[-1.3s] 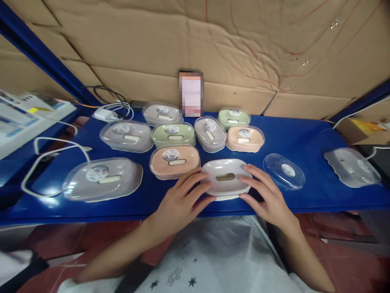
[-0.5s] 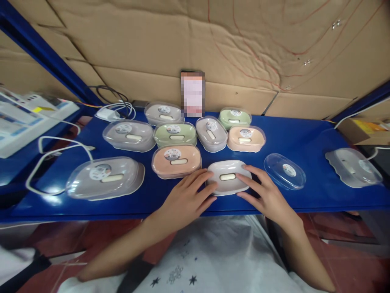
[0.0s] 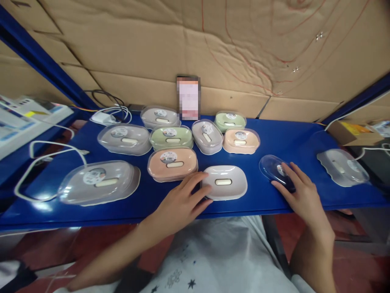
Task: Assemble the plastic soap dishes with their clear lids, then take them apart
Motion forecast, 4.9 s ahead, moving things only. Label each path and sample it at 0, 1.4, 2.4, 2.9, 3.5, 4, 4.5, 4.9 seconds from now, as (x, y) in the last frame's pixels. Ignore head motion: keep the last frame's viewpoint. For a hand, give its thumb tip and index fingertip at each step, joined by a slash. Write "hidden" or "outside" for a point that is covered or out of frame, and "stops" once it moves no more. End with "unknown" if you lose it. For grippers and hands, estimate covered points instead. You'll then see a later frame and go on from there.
gray soap dish tray: (224, 182) (291, 147) (264, 127) stops
clear lid with sticker: (277, 172) (288, 144) (257, 125) (257, 125) (257, 125) (257, 125) (256, 122) (269, 126)
cream soap dish base: (224, 196) (285, 157) hidden hidden hidden hidden hidden hidden
gray soap dish tray: (342, 168) (342, 168) (287, 134) (281, 131) (282, 131) (287, 125) (299, 134) (299, 134)
clear lid with sticker: (346, 165) (346, 165) (288, 131) (284, 127) (286, 126) (294, 126) (307, 127) (307, 127)
cream soap dish base: (339, 180) (339, 180) (288, 143) (289, 139) (310, 146) stops
peach soap dish tray: (172, 165) (172, 165) (211, 174) (236, 189) (238, 188) (240, 179) (247, 176) (248, 178)
clear lid with sticker: (172, 161) (172, 161) (210, 170) (232, 164) (226, 168) stops
cream soap dish base: hidden (173, 179) (215, 188) (252, 198) stops
left hand: (209, 199)/(211, 190) (209, 202)/(214, 188) (209, 188)/(217, 176) (233, 175)/(236, 164) (239, 207)/(243, 194) (239, 209)/(236, 205) (236, 211)/(246, 208) (235, 209)/(237, 208)
right hand: (275, 182)/(282, 163) (285, 156)/(296, 143) (280, 135)/(285, 125) (282, 126)/(281, 121) (273, 132)/(273, 133) (289, 124)/(287, 125) (259, 137)/(258, 124) (271, 127)/(268, 119)

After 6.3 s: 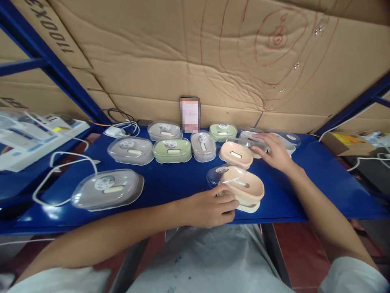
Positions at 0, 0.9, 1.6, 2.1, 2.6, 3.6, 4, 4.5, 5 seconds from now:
peach soap dish tray: (236, 155) (245, 143) (240, 157) stops
clear lid with sticker: (249, 146) (227, 145) (227, 145) (227, 145) hidden hidden hidden hidden hidden
clear lid with sticker: (223, 129) (223, 129) (223, 129) (230, 125) hidden hidden hidden hidden hidden
gray soap dish tray: (203, 147) (203, 147) (203, 147) (203, 147) (203, 147) (203, 147) (203, 147) (204, 149) (215, 132)
clear lid with sticker: (203, 143) (203, 143) (203, 143) (203, 143) (203, 143) (203, 143) (202, 141) (209, 134) hidden
right hand: (255, 146)/(251, 138) (263, 127)/(257, 119) (230, 139)/(223, 127) (227, 134)/(223, 134) (224, 132)/(223, 135) (205, 161)/(195, 163) (209, 161)/(201, 155) (208, 160)/(205, 156) (227, 123)/(222, 116)

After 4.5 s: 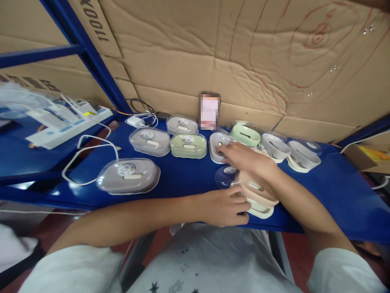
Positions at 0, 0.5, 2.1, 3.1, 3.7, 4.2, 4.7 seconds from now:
gray soap dish tray: (220, 147) (233, 132) (196, 154) stops
green soap dish tray: (188, 146) (188, 146) (172, 159) (150, 172) stops
clear lid with sticker: (149, 138) (149, 138) (149, 138) (149, 138) (146, 138) (157, 126) (158, 128)
right hand: (224, 159)/(220, 155) (249, 124)/(244, 116) (176, 141)/(174, 145) (175, 133)/(174, 129) (150, 144)/(142, 131) (153, 132)/(146, 131) (145, 156)/(143, 148)

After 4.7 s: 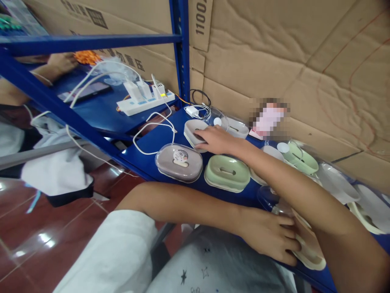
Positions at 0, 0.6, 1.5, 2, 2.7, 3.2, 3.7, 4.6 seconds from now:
peach soap dish tray: (305, 231) (308, 233) (310, 239) (312, 232) (312, 238) (311, 230) (322, 233) (350, 242)
gray soap dish tray: (197, 133) (203, 124) (195, 135) stops
gray soap dish tray: (179, 164) (179, 164) (179, 164) (179, 164) (180, 161) (223, 144) (246, 153) (246, 153)
clear lid with sticker: (179, 159) (179, 159) (181, 157) (218, 131) (200, 129) stops
left hand: (290, 252)/(285, 258) (290, 251)/(286, 259) (287, 250)/(284, 256) (288, 248)/(286, 256) (281, 232)/(279, 237) (289, 250)/(287, 257) (298, 239)/(305, 236) (260, 216)/(273, 208)
right hand: (197, 146)/(196, 138) (216, 135)/(204, 127) (182, 177)/(178, 159) (216, 137)/(213, 128) (183, 171)/(183, 166) (235, 159)/(227, 150) (315, 245)/(312, 219) (364, 275)/(371, 263)

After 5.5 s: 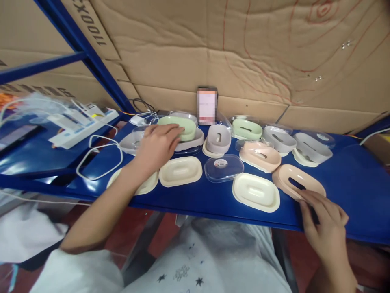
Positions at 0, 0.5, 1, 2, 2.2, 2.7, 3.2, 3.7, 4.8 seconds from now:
peach soap dish tray: (298, 184) (286, 189) (240, 198) (236, 209) (235, 202) (236, 198) (279, 199) (308, 184) (308, 184)
clear lid with sticker: (224, 168) (224, 168) (224, 168) (261, 184) (259, 192) (238, 195) (282, 196) (315, 181) (315, 181)
cream soap dish base: (256, 192) (253, 196) (240, 218) hidden hidden hidden (277, 215) hidden hidden
cream soap dish base: (180, 171) (180, 171) (180, 171) (180, 171) (180, 171) (180, 171) (178, 171) (202, 176) (224, 188)
left hand: (179, 138)/(185, 132) (235, 221)/(244, 212) (228, 220)/(232, 204) (228, 231)/(225, 216) (229, 224)/(232, 203) (228, 218)/(227, 198) (218, 188)/(215, 182) (222, 205)/(226, 201) (216, 201)/(224, 191)
right hand: (302, 204)/(299, 192) (291, 211)/(290, 202) (254, 222)/(242, 210) (269, 203)/(271, 186) (274, 212)/(271, 193) (251, 221)/(245, 201) (290, 222)/(294, 204) (269, 180)/(262, 163) (224, 160)/(218, 148)

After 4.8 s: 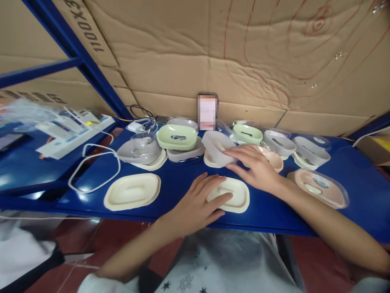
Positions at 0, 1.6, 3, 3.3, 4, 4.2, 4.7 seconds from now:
peach soap dish tray: (270, 159) (270, 159) (270, 159) (270, 159) (251, 164) (247, 177) (240, 204)
cream soap dish base: (259, 171) (259, 171) (259, 171) (259, 171) (251, 175) (243, 187) hidden
gray soap dish tray: (219, 149) (227, 198) hidden (348, 188) stops
clear lid with sticker: (225, 129) (227, 194) hidden (351, 184) stops
cream soap dish base: (211, 162) (211, 162) (211, 162) (219, 156) (216, 172) (212, 171) (211, 172)
cream soap dish base: (229, 195) (229, 213) hidden hidden hidden hidden hidden
left hand: (221, 209)/(229, 198) (220, 211)/(226, 188) (222, 203)/(224, 176) (223, 204)/(225, 176) (207, 186)/(210, 187) (212, 193)/(219, 189) (227, 228)/(229, 214)
right hand: (228, 166)/(221, 154) (246, 218)/(233, 196) unknown

